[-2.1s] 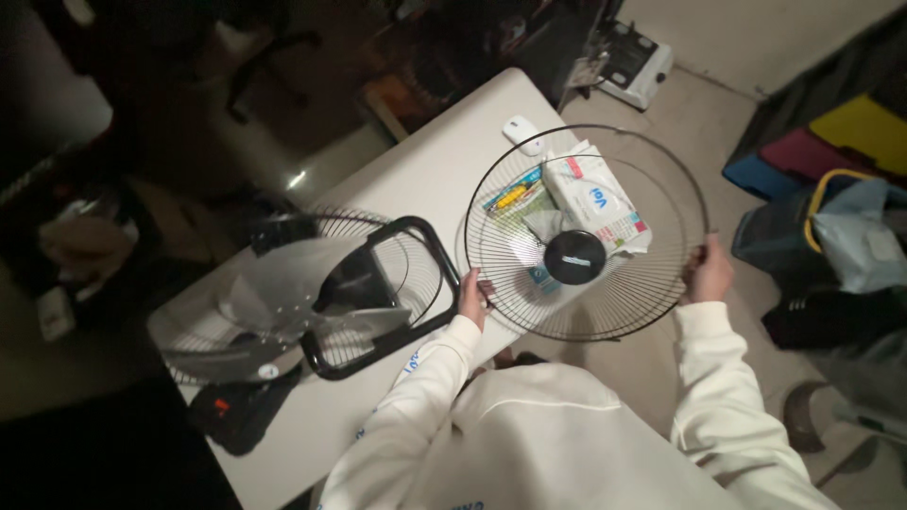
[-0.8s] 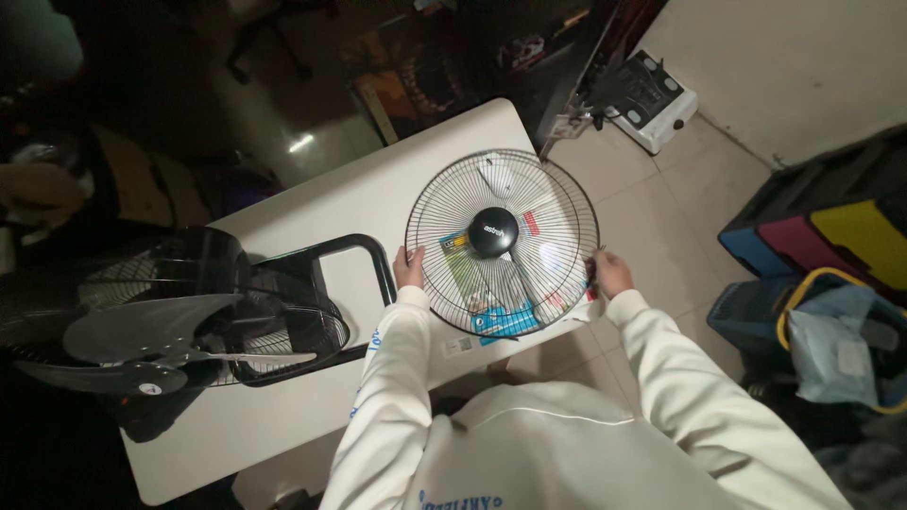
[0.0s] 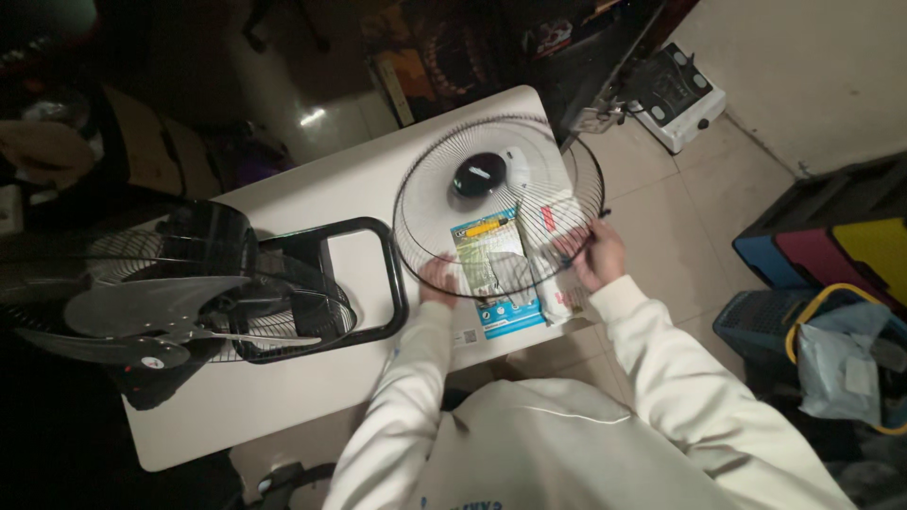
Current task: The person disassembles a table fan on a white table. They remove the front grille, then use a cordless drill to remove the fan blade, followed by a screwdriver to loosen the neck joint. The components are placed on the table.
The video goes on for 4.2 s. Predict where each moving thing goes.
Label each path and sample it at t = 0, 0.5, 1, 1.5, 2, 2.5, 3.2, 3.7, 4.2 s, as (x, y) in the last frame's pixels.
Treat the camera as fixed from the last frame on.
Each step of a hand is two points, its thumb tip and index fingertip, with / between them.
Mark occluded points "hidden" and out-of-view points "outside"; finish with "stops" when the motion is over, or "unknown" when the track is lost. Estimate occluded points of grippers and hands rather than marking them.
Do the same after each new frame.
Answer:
round wire front fan grille: (496, 203) (468, 174) (443, 167) (446, 184) (432, 210) (492, 171) (498, 177) (516, 174) (568, 193)
yellow-handled screwdriver: (485, 228) (461, 256) (422, 290) (388, 294) (407, 293) (449, 258) (449, 264) (452, 273) (443, 305)
left hand: (451, 260)/(445, 251) (462, 279)/(457, 270) (424, 288)/(411, 285) (384, 266)/(392, 274) (372, 272)/(390, 270) (444, 249)/(450, 260) (461, 247)/(463, 262) (446, 252)/(458, 257) (422, 300)/(442, 298)
right hand: (595, 218)/(587, 224) (546, 202)/(542, 206) (496, 224)/(493, 226) (521, 225)/(504, 238) (527, 228)/(508, 243) (617, 196)/(593, 215) (614, 196)/(605, 199) (625, 189)/(605, 204) (690, 184)/(648, 216)

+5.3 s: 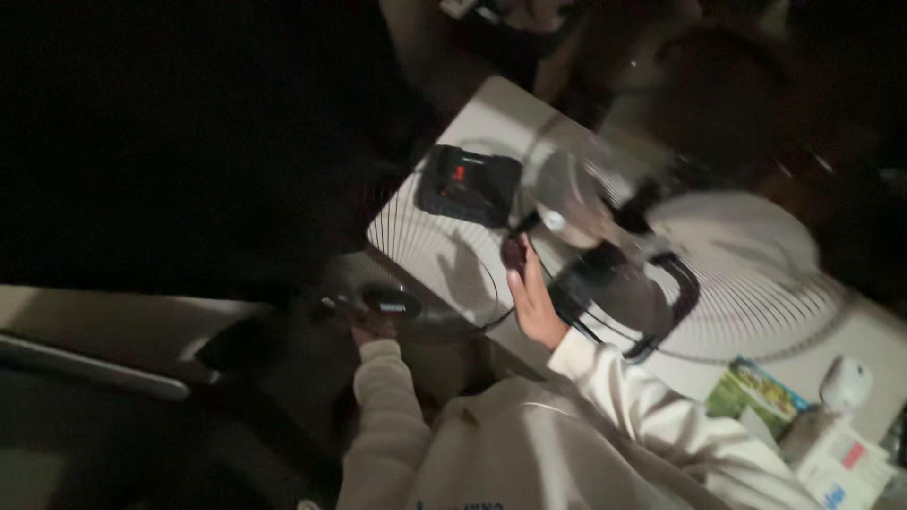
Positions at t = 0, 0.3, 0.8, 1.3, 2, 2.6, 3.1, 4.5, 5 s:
round wire front fan grille: (418, 248) (373, 201) (379, 185) (421, 142) (493, 144) (489, 143) (481, 143) stops
yellow-handled screwdriver: hidden hidden hidden (386, 237) (411, 201) (420, 186) (480, 181) (403, 217) (406, 214)
black plastic tool case: (471, 186) (471, 186) (485, 204) (464, 249) (476, 262) (480, 262) (477, 259) (477, 251) (477, 251)
black cordless drill: (456, 177) (456, 177) (470, 201) (458, 247) (469, 261) (476, 262) (474, 251) (478, 263) (561, 331)
left hand: (359, 327)/(350, 305) (317, 276)/(338, 267) (311, 266)/(338, 269) (332, 199)/(360, 202) (393, 163)/(410, 174) (416, 175)/(404, 161) (467, 173)/(468, 152) (422, 220)/(414, 205) (552, 342)/(556, 322)
right hand: (514, 276)/(523, 243) (478, 215)/(484, 195) (455, 204)/(451, 159) (447, 280)/(430, 226) (455, 293)/(441, 231) (471, 278)/(465, 243) (479, 272)/(478, 232) (494, 295)/(496, 267) (580, 345)/(600, 319)

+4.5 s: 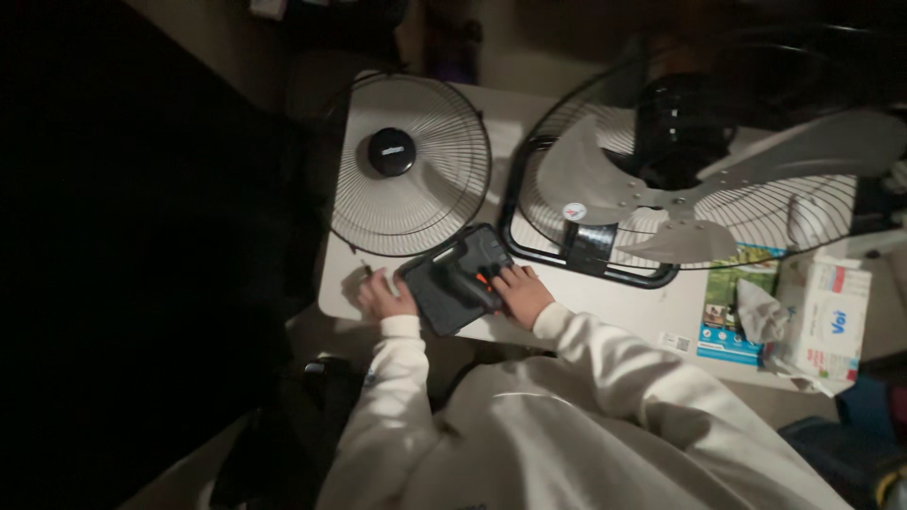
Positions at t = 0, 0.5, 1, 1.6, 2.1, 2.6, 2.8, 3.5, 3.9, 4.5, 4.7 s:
black plastic tool case: (458, 279) (458, 279) (458, 279) (470, 264) (466, 271) (511, 292) (598, 305) (779, 228) (752, 217) (767, 215) (752, 215)
black cordless drill: (465, 279) (595, 300) (656, 306) (690, 306) (687, 309) (723, 310) (767, 321) outside outside outside (851, 276)
left hand: (399, 277)/(384, 268) (582, 322)/(574, 302) (634, 350)/(631, 308) (519, 285)/(495, 234) (494, 310)/(480, 242) (528, 336)/(526, 266) (608, 352)/(629, 282) (808, 271)/(819, 199) (800, 231)/(771, 181) (748, 246)/(755, 225) (702, 284)/(715, 272)
right hand: (509, 311)/(496, 284) (612, 315)/(620, 284) (632, 328)/(636, 314) (677, 325)/(682, 317) (676, 323)/(677, 318) (706, 325)/(715, 321) (746, 332)/(758, 327) (905, 368)/outside (887, 348)/outside (874, 329)/outside (819, 300)/(854, 277)

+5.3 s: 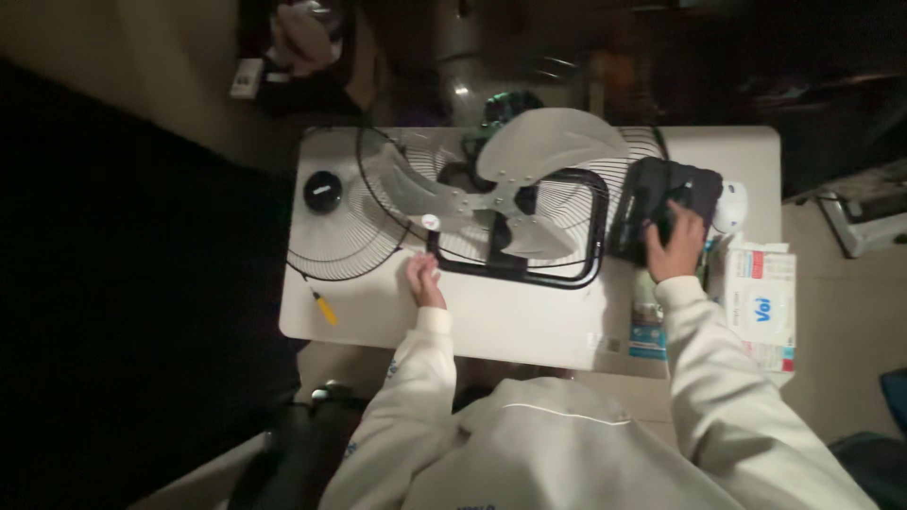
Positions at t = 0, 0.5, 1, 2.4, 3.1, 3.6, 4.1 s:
black cordless drill: (669, 215) (644, 212) (644, 212) (633, 201) (697, 205) (644, 293) (639, 276)
black table fan with metal blades: (507, 187) (507, 187) (504, 191) (473, 202) (476, 188) (482, 187) (479, 197)
left hand: (424, 259)/(416, 250) (402, 223)/(406, 213) (400, 217)/(402, 205) (435, 249)/(438, 246) (438, 235)/(416, 218) (475, 226)/(455, 200) (470, 230)/(437, 194)
right hand: (649, 225)/(672, 197) (631, 197)/(617, 178) (629, 216)/(616, 194) (622, 231)/(645, 201) (651, 244)/(665, 226) (610, 321)/(619, 290) (611, 313)/(622, 274)

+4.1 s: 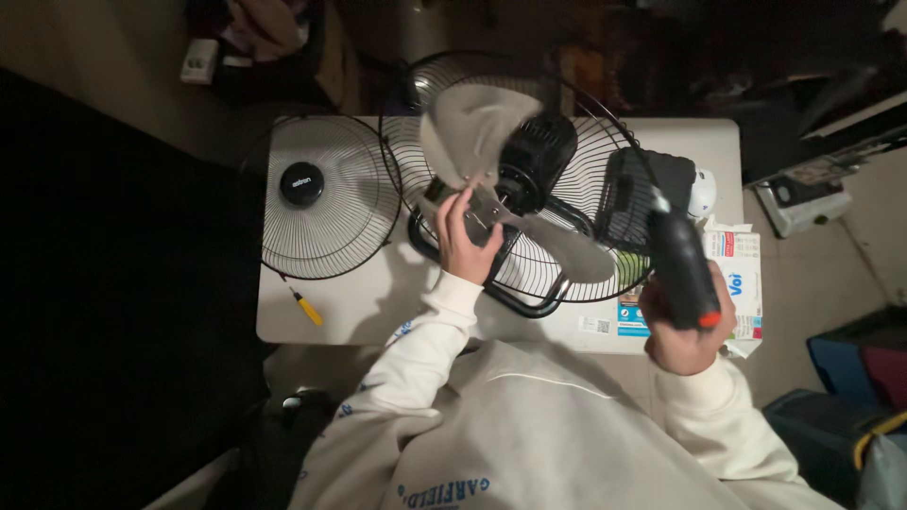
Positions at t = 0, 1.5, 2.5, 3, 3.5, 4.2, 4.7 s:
black cordless drill: (683, 269) (559, 249) (550, 242) (545, 241) (547, 236) (547, 233) (553, 229)
left hand: (498, 225)/(468, 188) (484, 202)/(479, 199) stops
right hand: (659, 306)/(670, 267) (568, 290)/(558, 260) (562, 282)/(555, 260) (560, 283)/(555, 261) (557, 277)/(552, 251) (552, 274)/(546, 268) (560, 266)/(561, 253)

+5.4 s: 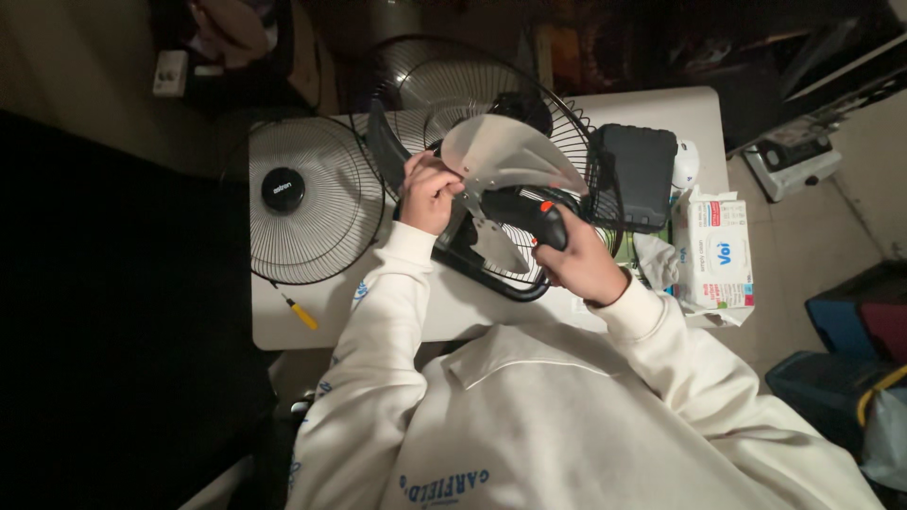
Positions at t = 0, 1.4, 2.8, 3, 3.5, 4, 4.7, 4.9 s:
black cordless drill: (529, 215) (530, 217) (533, 219) (533, 222) (543, 222) (574, 273) (520, 308) (523, 312)
black table fan with metal blades: (485, 170) (485, 170) (488, 170) (488, 168) (480, 167) (505, 172) stops
left hand: (461, 185)/(456, 181) (457, 187)/(453, 185) (464, 186)/(456, 184) (463, 188)/(453, 178) (443, 224)/(437, 220) (456, 255)/(464, 249) (444, 234)/(443, 230) (449, 235)/(447, 231)
right hand: (541, 253)/(533, 217) (539, 254)/(544, 210) (543, 259)/(547, 215) (545, 260)/(547, 220) (547, 262)/(553, 235) (588, 313)/(578, 280) (530, 329)/(526, 311) (531, 335)/(529, 315)

